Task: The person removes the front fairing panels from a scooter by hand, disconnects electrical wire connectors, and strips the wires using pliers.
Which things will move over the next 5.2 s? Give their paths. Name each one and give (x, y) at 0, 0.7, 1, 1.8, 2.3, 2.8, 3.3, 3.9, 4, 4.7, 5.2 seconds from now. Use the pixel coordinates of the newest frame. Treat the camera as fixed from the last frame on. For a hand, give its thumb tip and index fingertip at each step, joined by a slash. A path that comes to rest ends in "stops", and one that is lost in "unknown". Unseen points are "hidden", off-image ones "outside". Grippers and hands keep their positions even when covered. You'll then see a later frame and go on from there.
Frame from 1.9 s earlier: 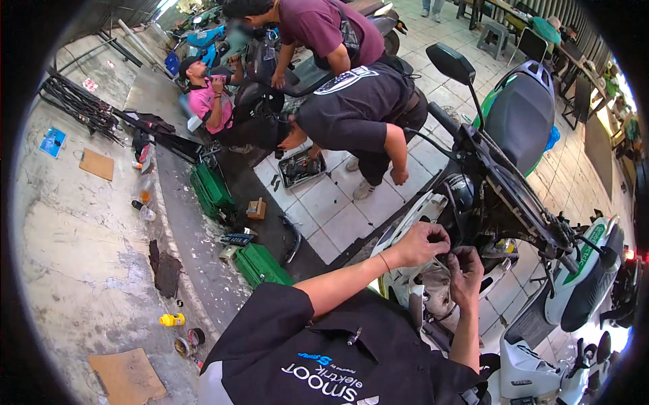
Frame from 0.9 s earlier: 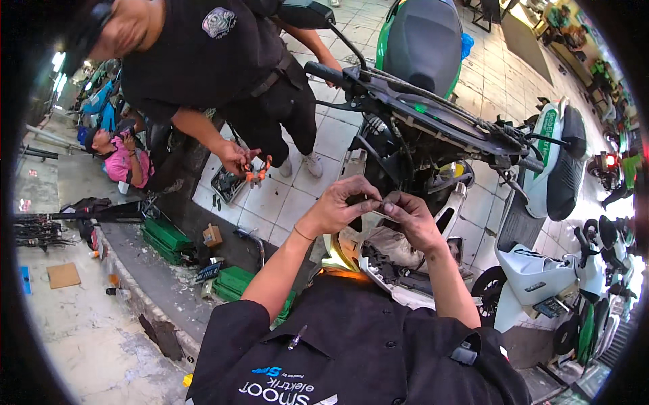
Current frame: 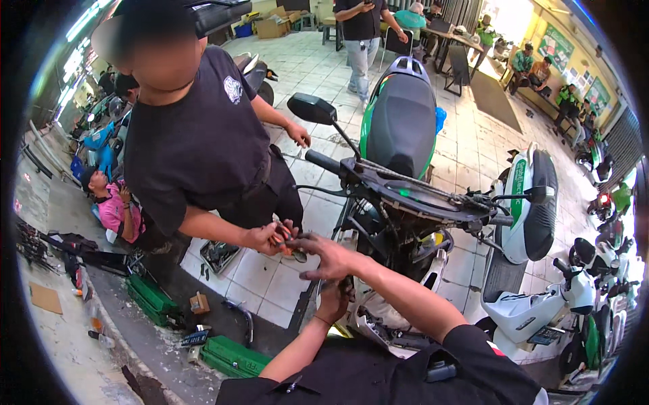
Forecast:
orange-handled pliers: (281, 238) (474, 268) (446, 307) (429, 294) (426, 285) (416, 287) (417, 282) (408, 266) (408, 265) (409, 264) (405, 261)
thin black wire: hidden hidden (364, 275) (357, 273) (374, 268) (378, 266) (377, 261) (379, 268) (378, 267) (376, 265) (380, 271)
left hand: (350, 289)/(349, 279) (353, 270)/(353, 272) (367, 277)/(366, 268) (364, 270)/(361, 268) (371, 260)/(374, 265) (373, 258)/(376, 262) (374, 260)/(376, 258) (376, 272)/(377, 269) (375, 271)/(375, 268) (376, 266)/(375, 259) (373, 273)/(371, 271)
right hand: (305, 272)/(288, 243) (490, 259)/(468, 258) (443, 309)/(444, 305) (430, 304)/(427, 307) (428, 298)/(427, 299) (417, 299)/(416, 301) (416, 295)/(417, 295) (403, 280)/(407, 280) (402, 280)/(406, 279) (400, 280)/(405, 278) (385, 278)/(395, 272)

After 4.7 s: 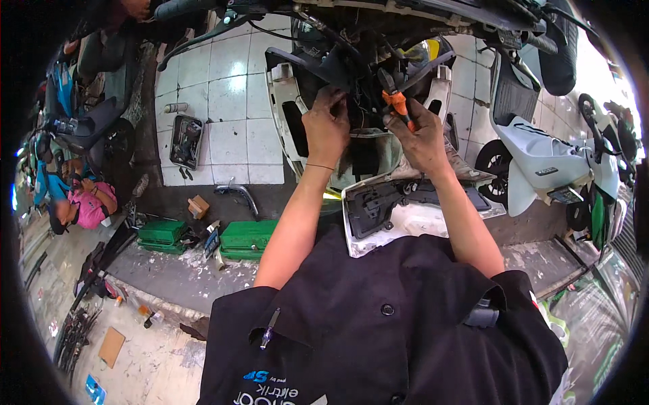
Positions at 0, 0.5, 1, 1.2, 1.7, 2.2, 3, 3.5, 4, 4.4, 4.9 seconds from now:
orange-handled pliers: (394, 100) (382, 96) (369, 105) (365, 107) (369, 106) (377, 95) (399, 131) (390, 126) (389, 123) (419, 134) (389, 123)
thin black wire: (344, 99) (351, 109) (352, 110) (349, 110) (351, 107) (354, 102) (367, 109) (365, 105) (365, 103) (365, 108) (363, 102)
left hand: (344, 101)/(339, 92) (342, 113)/(337, 113) (347, 116)/(344, 109) (348, 116)/(344, 105) (350, 113)/(349, 97) (346, 109)/(350, 99) (360, 108)/(364, 99) (360, 111)/(363, 99) (358, 110)/(361, 99) stops
right hand: (386, 119)/(393, 113) (360, 121)/(376, 106) (363, 119)/(370, 105) (363, 119)/(364, 102) (371, 113)/(365, 99) (366, 111)/(374, 102) (395, 169)/(402, 134) (395, 159)/(398, 129) (389, 151)/(395, 134) (420, 161)/(419, 131) (396, 151)/(398, 129)

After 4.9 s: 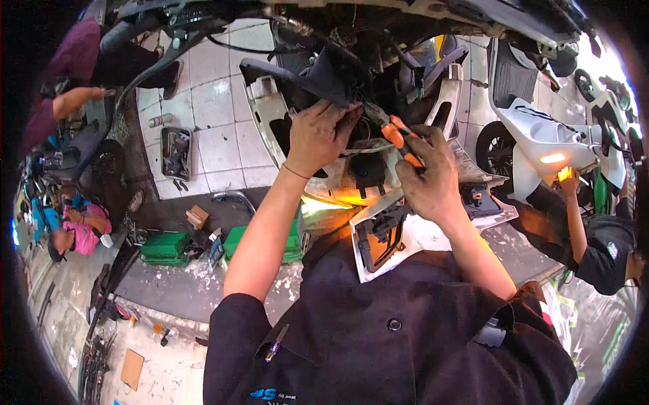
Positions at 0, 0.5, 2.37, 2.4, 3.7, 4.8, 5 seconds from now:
orange-handled pliers: (394, 133) (386, 132) (382, 126) (382, 126) (427, 207) (422, 206) (422, 206)
thin black wire: (362, 109) (354, 109) (353, 109) (352, 108) (353, 111) (347, 108) (349, 107)
left hand: (356, 117)/(355, 107) (351, 118)/(349, 109) (349, 117)/(347, 110) (348, 117)/(347, 110) (348, 114)/(347, 108) (337, 119)/(342, 99) (337, 119)/(341, 100)
right hand: (405, 165)/(404, 138) (389, 156)/(394, 136) (386, 145)/(396, 133) (385, 143)/(396, 133) (430, 219)/(438, 205) (360, 120)/(363, 108) (363, 116)/(367, 107)

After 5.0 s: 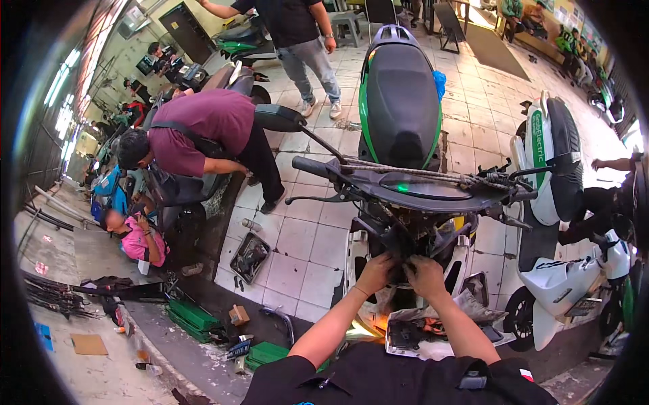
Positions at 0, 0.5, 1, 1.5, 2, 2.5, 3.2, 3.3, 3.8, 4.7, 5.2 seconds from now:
thin black wire: (401, 262) (403, 264) (402, 269) (403, 283) (424, 292) (428, 297) stops
left hand: (391, 270)/(397, 258) (389, 274)/(394, 259) (391, 275)/(382, 258) (397, 287)/(383, 270) (417, 299)/(412, 282) (420, 305)/(413, 290) (421, 306)/(421, 295) stops
right hand: (408, 267)/(411, 263) (409, 266)/(413, 261) (414, 268)/(417, 263) (407, 284)/(408, 276) (429, 291)/(429, 293) (433, 296)/(434, 303) (432, 303)/(435, 303) (431, 303)/(435, 303) (427, 307)/(429, 305) (428, 303)/(432, 305) (438, 290)/(436, 294)

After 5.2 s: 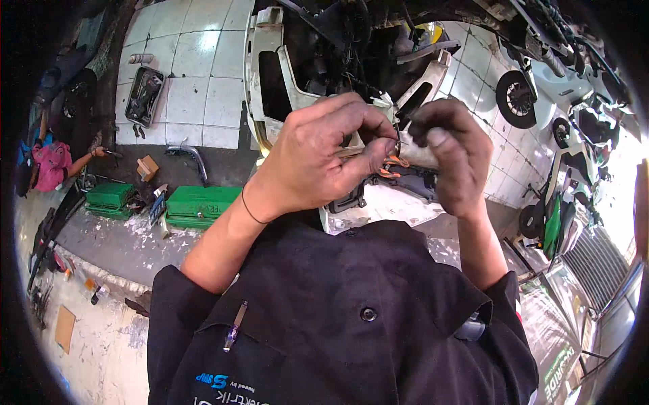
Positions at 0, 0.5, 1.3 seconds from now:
right hand: (426, 128)/(414, 132) (402, 144)/(403, 148) (398, 152)/(399, 152)

